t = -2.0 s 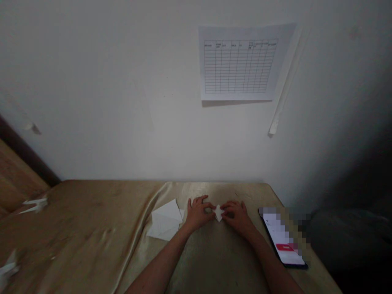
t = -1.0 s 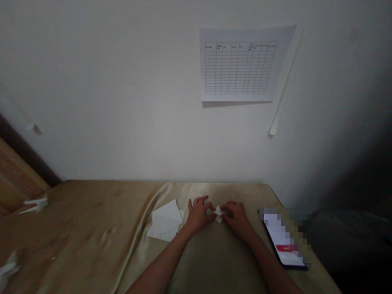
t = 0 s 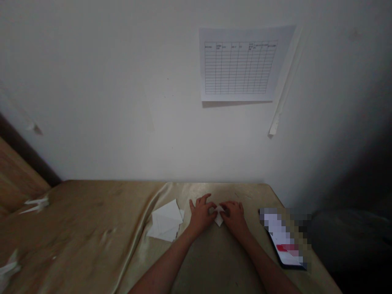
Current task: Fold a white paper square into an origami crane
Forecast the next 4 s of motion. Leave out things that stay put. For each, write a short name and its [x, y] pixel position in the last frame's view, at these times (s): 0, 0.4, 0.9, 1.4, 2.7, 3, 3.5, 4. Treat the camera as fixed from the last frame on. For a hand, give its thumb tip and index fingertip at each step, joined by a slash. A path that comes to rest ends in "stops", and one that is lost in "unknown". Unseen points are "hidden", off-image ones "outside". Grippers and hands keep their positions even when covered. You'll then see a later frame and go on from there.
left hand: [216, 214]/[216, 208] [216, 213]/[217, 208] [215, 214]/[217, 208] [217, 213]/[217, 210] [215, 213]/[217, 209] [215, 213]/[217, 209] [218, 222]/[217, 208] [219, 227]/[217, 208]

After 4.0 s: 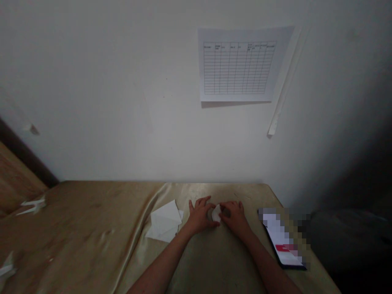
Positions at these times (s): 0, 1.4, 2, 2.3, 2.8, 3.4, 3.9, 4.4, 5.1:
left hand: [218, 227]/[216, 208] [216, 211]/[217, 210] [214, 208]/[214, 207] [216, 212]/[215, 210] [216, 209]/[215, 210] [216, 210]/[216, 209] [215, 208]/[216, 207] [214, 208]/[215, 207] [209, 214]/[214, 209]
right hand: [222, 214]/[219, 206] [220, 218]/[220, 217] [220, 213]/[219, 213] [219, 213]/[219, 213] [220, 215]/[220, 215] [224, 215]/[221, 214] [222, 212]/[221, 213] [221, 213]/[220, 213] [227, 210]/[225, 210]

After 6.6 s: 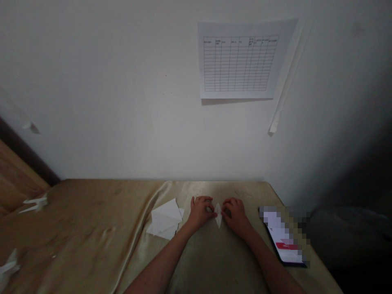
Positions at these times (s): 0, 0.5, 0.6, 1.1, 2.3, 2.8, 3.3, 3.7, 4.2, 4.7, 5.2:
left hand: [215, 214]/[214, 212] [213, 213]/[214, 211] [214, 213]/[214, 212] [215, 213]/[214, 213] [219, 233]/[214, 213] [215, 212]/[215, 213] [216, 213]/[216, 212] [216, 213]/[216, 211] [217, 214]/[216, 212] [217, 216]/[217, 215] [212, 208]/[211, 207]

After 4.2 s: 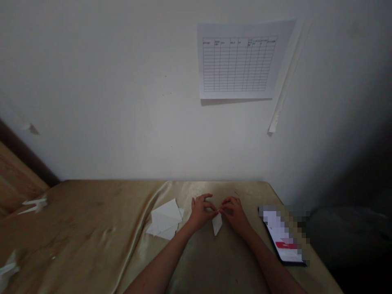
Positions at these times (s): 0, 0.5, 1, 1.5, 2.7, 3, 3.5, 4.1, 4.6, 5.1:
partly folded white origami paper: [217, 222] [221, 220] [216, 211] [217, 214] [217, 211] [217, 210] [216, 209] stops
left hand: [217, 214]/[216, 212] [217, 216]/[217, 215] [212, 208]/[211, 207] [214, 213]/[217, 210] [214, 217]/[219, 209] [214, 217]/[219, 208] [214, 214]/[218, 206] [213, 214]/[218, 207] [213, 213]/[216, 204] [212, 208]/[216, 203]

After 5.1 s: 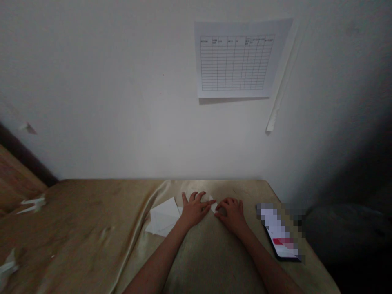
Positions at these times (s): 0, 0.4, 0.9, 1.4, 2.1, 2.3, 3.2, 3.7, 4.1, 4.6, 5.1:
left hand: [211, 207]/[215, 201] [211, 208]/[214, 199] [211, 208]/[212, 196] [210, 203]/[210, 192] [214, 213]/[217, 202] [215, 213]/[216, 201] [208, 208]/[209, 206] [211, 212]/[213, 209] stops
right hand: [216, 214]/[217, 209] [216, 214]/[218, 212] [216, 214]/[218, 212] [216, 214]/[218, 212] [216, 213]/[218, 213] [216, 213]/[218, 213] [222, 209]/[221, 206] [224, 207]/[220, 202] [212, 220]/[213, 206] [221, 215]/[221, 202] [223, 211]/[221, 202]

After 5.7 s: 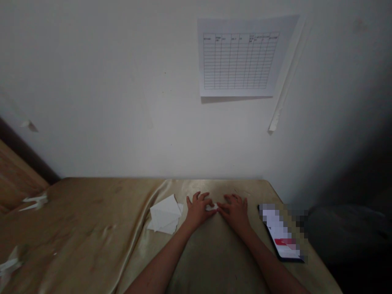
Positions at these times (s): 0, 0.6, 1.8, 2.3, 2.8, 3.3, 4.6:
partly folded white origami paper: [214, 207] [216, 208] [216, 205] [222, 201] [215, 207] [215, 212] [216, 208]
left hand: [215, 212]/[213, 207] [207, 210]/[212, 206] [208, 206]/[207, 205] [206, 202]/[206, 199] [211, 205]/[211, 200] [213, 210]/[214, 201] [213, 211]/[214, 207]
right hand: [219, 209]/[217, 205] [227, 205]/[223, 204] [226, 207]/[226, 208] [231, 205]/[229, 206] [222, 216]/[219, 214] [221, 215]/[215, 210] [221, 211]/[216, 206]

